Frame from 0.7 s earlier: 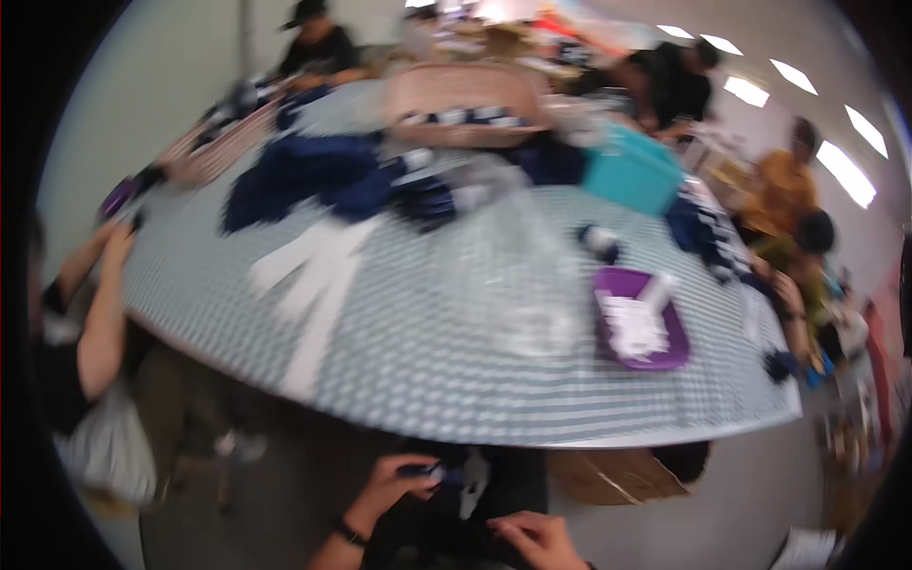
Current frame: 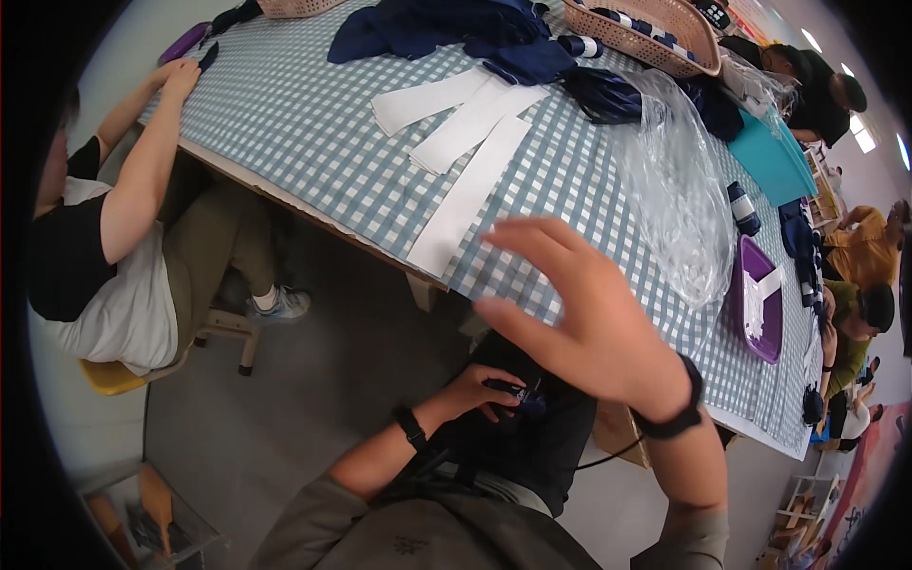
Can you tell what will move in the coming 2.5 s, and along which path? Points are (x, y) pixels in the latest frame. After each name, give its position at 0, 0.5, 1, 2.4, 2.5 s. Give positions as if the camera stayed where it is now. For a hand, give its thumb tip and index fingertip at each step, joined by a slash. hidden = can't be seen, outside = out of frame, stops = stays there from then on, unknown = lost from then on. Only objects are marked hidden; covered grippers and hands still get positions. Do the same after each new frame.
rolled navy blue cloth: (516, 396) (501, 393) (496, 390) (516, 443) (516, 442)
white paper strip: (467, 197) (450, 218) (449, 199) (561, 410) (562, 410)
white paper strip: hidden (483, 191) (467, 203) stops
left hand: (515, 400)/(523, 385) (499, 398)/(505, 383) (493, 391)/(500, 376) (487, 428)/(529, 405) (488, 419)/(529, 407)
right hand: (494, 305)/(500, 240) (470, 268)/(501, 236) (530, 256)/(526, 235) (553, 422)/(555, 409) (552, 423)/(554, 410)

